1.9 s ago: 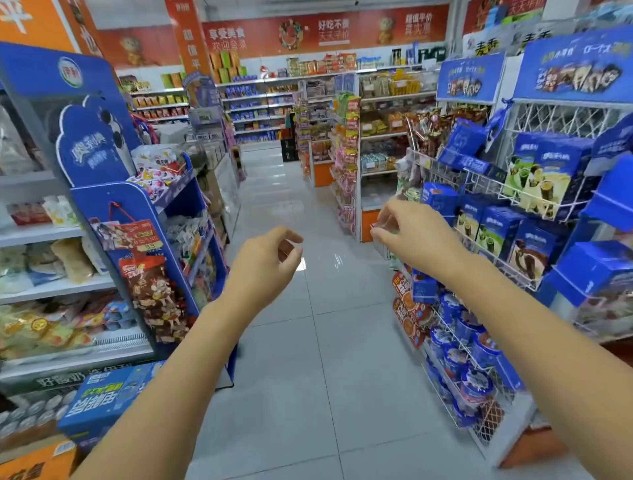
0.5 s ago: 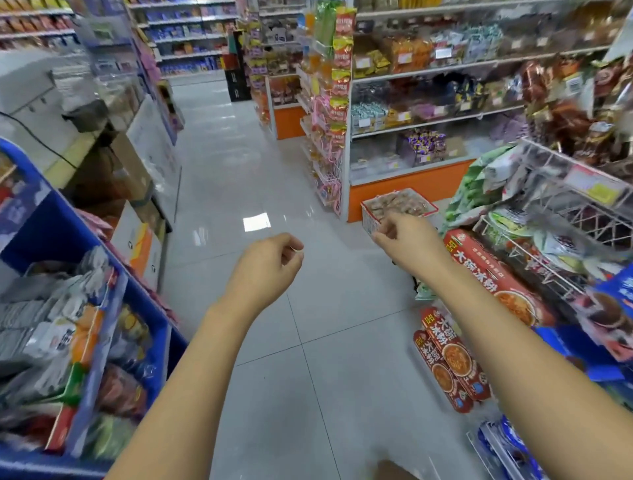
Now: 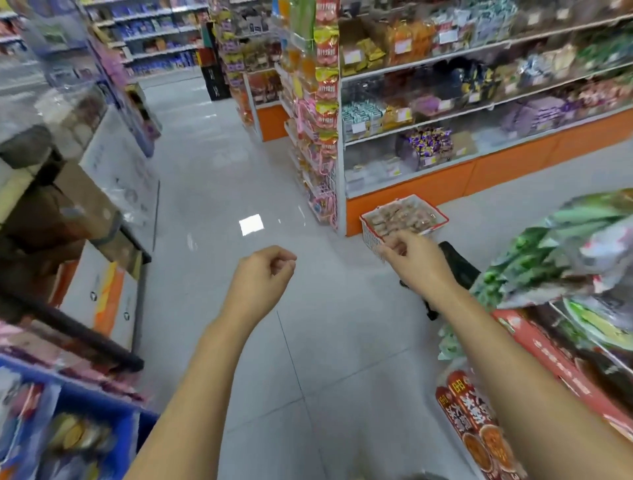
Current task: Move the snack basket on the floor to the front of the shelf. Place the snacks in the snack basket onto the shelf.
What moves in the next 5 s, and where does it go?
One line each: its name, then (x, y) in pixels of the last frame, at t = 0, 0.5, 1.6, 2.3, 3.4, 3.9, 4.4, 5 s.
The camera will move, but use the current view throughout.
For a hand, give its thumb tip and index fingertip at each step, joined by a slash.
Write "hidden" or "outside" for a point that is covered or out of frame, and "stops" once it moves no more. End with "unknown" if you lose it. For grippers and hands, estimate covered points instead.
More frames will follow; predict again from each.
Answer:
white shopping basket with red rim: (402, 221) (402, 221) (402, 221) (402, 221) (402, 221) (402, 229) (398, 237) (398, 242)
left hand: (290, 264)/(297, 262) (305, 183)/(310, 183) (406, 121)/(409, 123) (405, 126)/(406, 128) (398, 161)/(398, 159) (407, 195)/(401, 196) (420, 203)/(411, 201) (405, 192)/(406, 193)
right hand: (380, 247)/(386, 252) (391, 171)/(398, 183) (472, 127)/(476, 133) (466, 120)/(468, 125) (432, 152)/(430, 151) (423, 194)/(423, 196) (421, 201)/(425, 203) (422, 200)/(424, 202)

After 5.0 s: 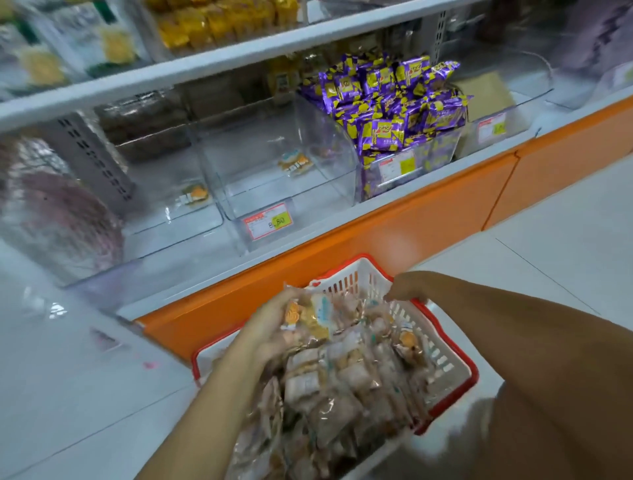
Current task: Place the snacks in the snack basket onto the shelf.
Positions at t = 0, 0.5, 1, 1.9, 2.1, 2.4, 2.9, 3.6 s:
white shopping basket with red rim: (336, 381) (340, 369) stops
clear snack packet with teal lettering: (307, 315) (286, 332) (246, 333) (233, 254) (219, 233) (142, 222) (113, 203) (111, 201)
clear snack packet with teal lettering: hidden hidden (351, 347) (272, 229) (230, 227) (149, 221) (118, 204) (115, 202)
left hand: (311, 297)/(316, 297) (279, 310)/(286, 322) (243, 315)/(249, 322) (231, 267)/(229, 257) (198, 226)/(225, 231) (144, 210)/(156, 211) (98, 198)/(118, 214) (128, 220)/(130, 219)
right hand: (384, 295)/(390, 293) (333, 359)/(318, 311) (367, 359)/(344, 333) (275, 211)/(273, 227) (231, 209)/(234, 226) (138, 226)/(156, 223) (119, 219)/(121, 211) (127, 216)/(135, 206)

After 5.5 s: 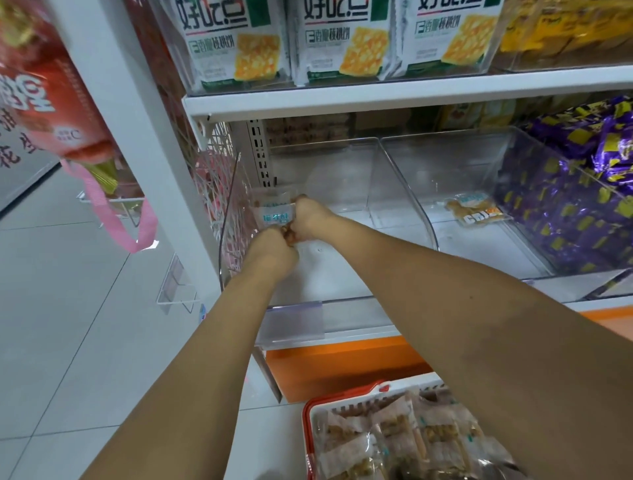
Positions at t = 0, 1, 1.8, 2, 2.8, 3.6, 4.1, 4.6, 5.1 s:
clear snack packet with teal lettering: (274, 210) (289, 228) (289, 228) (289, 228) (289, 228) hidden hidden hidden hidden
clear snack packet with teal lettering: hidden hidden (402, 431) (408, 409) (456, 385) (330, 221) (276, 235) (274, 230) (277, 237)
clear snack packet with teal lettering: hidden hidden (521, 417) (527, 402) (476, 401) (339, 228) (280, 240) (276, 237) (278, 243)
left hand: (286, 248)/(286, 238) (403, 474)/(397, 447) (400, 458)/(394, 418) (400, 420)/(406, 413) (435, 354)/(447, 350) (308, 234)/(305, 245) (271, 272)/(274, 275) (289, 266)/(283, 250) (312, 261)/(307, 288)
right hand: (290, 226)/(291, 216) (488, 476)/(426, 431) (542, 424)/(528, 416) (563, 413)/(547, 412) (524, 419)/(509, 393) (338, 248)/(343, 232) (267, 261)/(287, 239) (283, 252)/(295, 225) (339, 303)/(359, 306)

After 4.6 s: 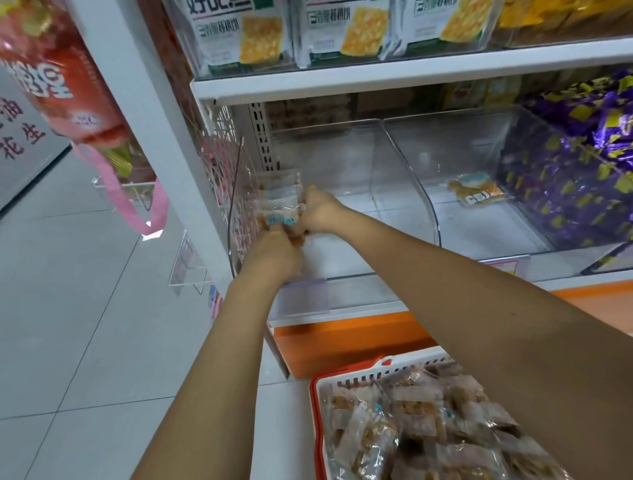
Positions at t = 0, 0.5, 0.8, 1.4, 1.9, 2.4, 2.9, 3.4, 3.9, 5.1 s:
clear snack packet with teal lettering: hidden hidden hidden (387, 436) (383, 357) (379, 327) (419, 312) (334, 228) (280, 227) (284, 237)
clear snack packet with teal lettering: hidden hidden hidden hidden (468, 365) (520, 352) (443, 333) (346, 235) (283, 233) (286, 244)
left hand: (294, 247)/(288, 233) (317, 240)/(313, 266) (370, 400)/(370, 403) (372, 444)/(378, 412) (370, 362)/(372, 352) (365, 315)/(368, 313) (447, 324)/(427, 300) (346, 232)/(323, 215) (273, 261)/(277, 268) (387, 381)/(374, 390)
right hand: (288, 234)/(299, 208) (343, 279)/(362, 282) (419, 412)/(415, 393) (433, 420)/(421, 398) (481, 361)/(458, 352) (555, 377)/(507, 319) (442, 324)/(434, 301) (357, 252)/(359, 230) (280, 250)/(290, 235) outside/(430, 424)

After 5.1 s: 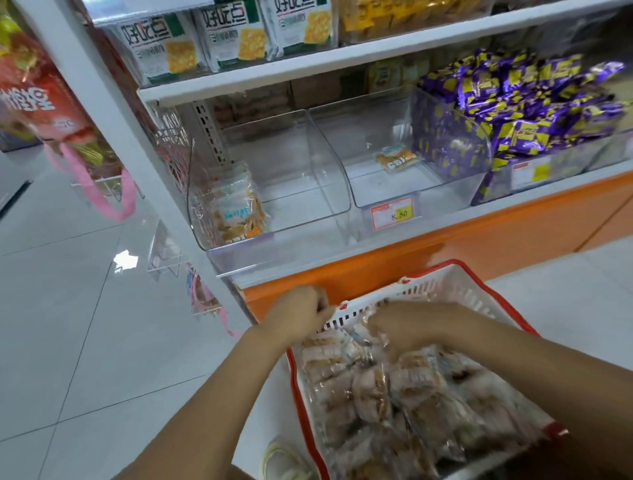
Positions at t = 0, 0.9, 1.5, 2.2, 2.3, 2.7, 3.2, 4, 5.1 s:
clear snack packet with teal lettering: hidden (341, 321) (353, 284) (304, 263) (291, 256) (237, 205) (227, 199) (234, 208) (243, 226)
clear snack packet with teal lettering: hidden (431, 295) (409, 284) (314, 270) (301, 262) (250, 212) (236, 206) (239, 216) (242, 236)
left hand: (332, 305)/(325, 315) (331, 311)/(338, 319) (352, 286)/(350, 273) (286, 216)/(295, 247) (270, 208)/(285, 237) (244, 216)/(231, 196) (224, 226)/(227, 226) (250, 221)/(248, 239) (385, 360)/(355, 376)
right hand: (383, 362)/(371, 333) (438, 284)/(427, 291) (418, 291)/(404, 277) (302, 264)/(311, 240) (290, 259)/(291, 240) (243, 207)/(241, 205) (234, 226)/(243, 209) (263, 229)/(263, 231) (400, 378)/(415, 375)

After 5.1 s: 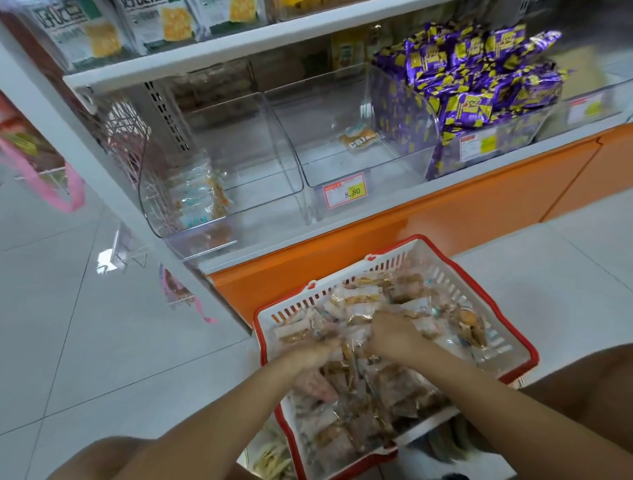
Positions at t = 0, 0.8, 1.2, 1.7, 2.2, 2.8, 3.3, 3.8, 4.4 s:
clear snack packet with teal lettering: (200, 222) (200, 222) (200, 222) (200, 222) (200, 222) (198, 221) (199, 197) hidden hidden
clear snack packet with teal lettering: hidden (327, 288) (313, 268) (283, 239) (213, 164) (230, 179) (213, 210) (207, 214) (201, 221)
clear snack packet with teal lettering: hidden (344, 250) (321, 258) (288, 241) (219, 166) (234, 180) (218, 212) (212, 217) (206, 225)
left hand: (345, 332)/(322, 349) (328, 270)/(338, 277) (290, 233)/(325, 248) (302, 238)/(290, 210) (169, 142)/(202, 169) (208, 208)/(214, 226) (204, 180)/(195, 198) (192, 197)/(178, 201) (199, 189)/(196, 202)
right hand: (361, 347)/(374, 343) (363, 261)/(371, 266) (344, 280)/(339, 275) (311, 240)/(317, 192) (228, 189)/(221, 159) (243, 194)/(230, 171) (235, 225)/(225, 216) (209, 212)/(232, 211) (212, 226)/(212, 233)

